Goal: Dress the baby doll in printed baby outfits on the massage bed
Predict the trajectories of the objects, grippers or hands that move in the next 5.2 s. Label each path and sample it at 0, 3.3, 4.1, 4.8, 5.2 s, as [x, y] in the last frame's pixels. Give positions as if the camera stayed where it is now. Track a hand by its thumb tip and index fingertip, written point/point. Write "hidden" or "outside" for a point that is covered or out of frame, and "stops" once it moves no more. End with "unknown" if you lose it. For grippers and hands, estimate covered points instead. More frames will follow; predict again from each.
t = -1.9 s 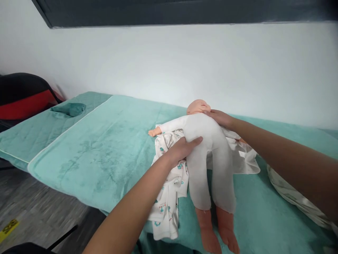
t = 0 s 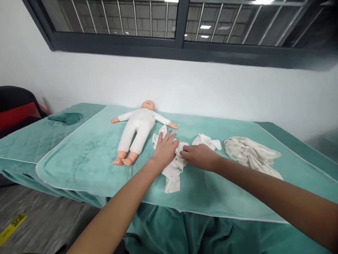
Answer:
cream printed baby shirt: [252, 154] [256, 156] [242, 169] [223, 185] [210, 173]
right hand: [186, 156]/[187, 155] [256, 141]/[256, 140] unknown

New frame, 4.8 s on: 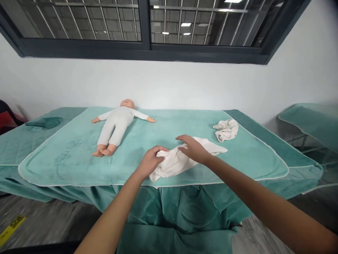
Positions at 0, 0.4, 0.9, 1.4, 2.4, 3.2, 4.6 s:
cream printed baby shirt: [180, 159] [166, 150] [165, 153] [165, 144] [168, 144] [167, 138] [171, 132]
left hand: [164, 159]/[169, 153] [147, 143]/[154, 134] [148, 137]/[153, 132] [129, 137]/[133, 130] [158, 134]/[157, 132] [156, 129]/[155, 127] [163, 123]/[160, 122]
right hand: [180, 148]/[175, 141] [176, 137]/[176, 138] [170, 146]/[179, 148] [200, 134]/[191, 129] [173, 135]/[174, 131] [173, 127]/[177, 123] [180, 123]/[179, 121]

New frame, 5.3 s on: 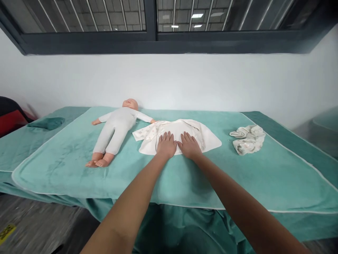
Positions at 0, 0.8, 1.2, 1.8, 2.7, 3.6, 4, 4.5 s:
left hand: [175, 141]/[173, 135] [167, 145]/[169, 141] [167, 145]/[169, 142] [167, 145]/[169, 142] [167, 145]/[169, 141] [161, 145]/[158, 138] [162, 146]/[158, 134] [162, 145]/[158, 134]
right hand: [179, 142]/[182, 135] [213, 134]/[210, 134] [206, 136]/[203, 133] [226, 123]/[225, 120] [180, 137]/[181, 131] [176, 133]/[176, 129] [166, 130]/[163, 127] [158, 128]/[159, 123]

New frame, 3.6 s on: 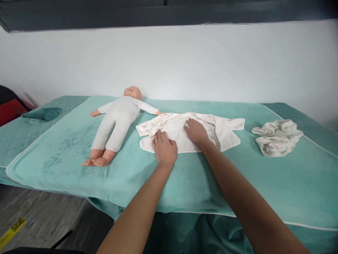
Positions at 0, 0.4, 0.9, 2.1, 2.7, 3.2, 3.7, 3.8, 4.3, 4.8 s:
baby doll with white cloth body: [121, 113] [121, 113] [121, 113] [118, 112] [118, 96] [188, 115] [192, 123] [191, 123] [191, 122] [188, 119]
cream printed baby shirt: [187, 133] [190, 132] [190, 132] [163, 132] [163, 132] [163, 132] [163, 132] [163, 132] [164, 136] [167, 137]
left hand: [169, 141]/[165, 133] [170, 142]/[165, 128] [170, 141]/[165, 128] [113, 150]/[107, 145] [116, 146]/[111, 138] [188, 181]/[187, 160] [197, 175]/[192, 155] [184, 157]/[184, 147] [145, 119]/[148, 117] [158, 122]/[158, 123]
right hand: [186, 127]/[185, 122] [173, 123]/[171, 119] [166, 121]/[166, 115] [129, 99]/[133, 97] [129, 78]/[131, 83] [195, 86]/[188, 91] [190, 101]/[194, 94] [186, 98]/[190, 93] [160, 124]/[161, 120] [157, 116]/[161, 115]

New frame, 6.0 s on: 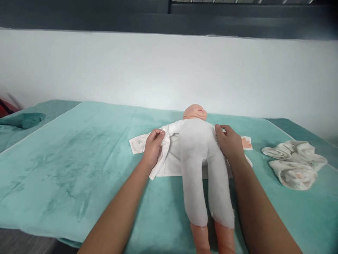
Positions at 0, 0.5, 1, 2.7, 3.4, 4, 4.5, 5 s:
baby doll with white cloth body: [200, 145] [198, 141] hidden hidden [182, 146] [173, 147] [183, 148] [182, 146]
cream printed baby shirt: [170, 155] [173, 153] [168, 149] [198, 143] [175, 134] [217, 145] [212, 139] [196, 146]
left hand: [165, 133]/[165, 136] [164, 126]/[163, 130] [168, 118]/[166, 124] [189, 146]/[184, 155] [211, 136]/[213, 133] [194, 129]/[196, 126] [201, 117]/[205, 118] [199, 128]/[197, 119]
right hand: [217, 127]/[216, 132] [209, 128]/[213, 126] unknown

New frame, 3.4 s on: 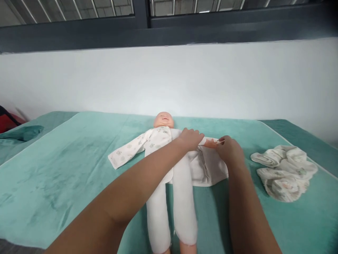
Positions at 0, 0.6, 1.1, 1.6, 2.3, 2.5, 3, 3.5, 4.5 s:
baby doll with white cloth body: [168, 155] [157, 156] [165, 158] [165, 156] [165, 156] [165, 156] [163, 146] [167, 150] [167, 150]
cream printed baby shirt: [161, 143] [194, 157] [183, 153] [163, 163] [155, 159] [153, 159] [153, 146] [151, 150] [157, 150]
left hand: [196, 144]/[199, 141] [177, 138]/[180, 134] [183, 126]/[187, 127] [180, 138]/[180, 128] [138, 155]/[140, 151] [142, 159]/[142, 151] [145, 138]/[145, 135] [132, 142]/[132, 141] [111, 146]/[115, 142]
right hand: [220, 144]/[219, 142] [221, 131]/[217, 138] [190, 146]/[188, 132] [180, 161]/[171, 152] [177, 145]/[182, 153] [185, 140]/[189, 152] [177, 143]/[183, 154] [186, 142]/[192, 152] [189, 144]/[193, 143]

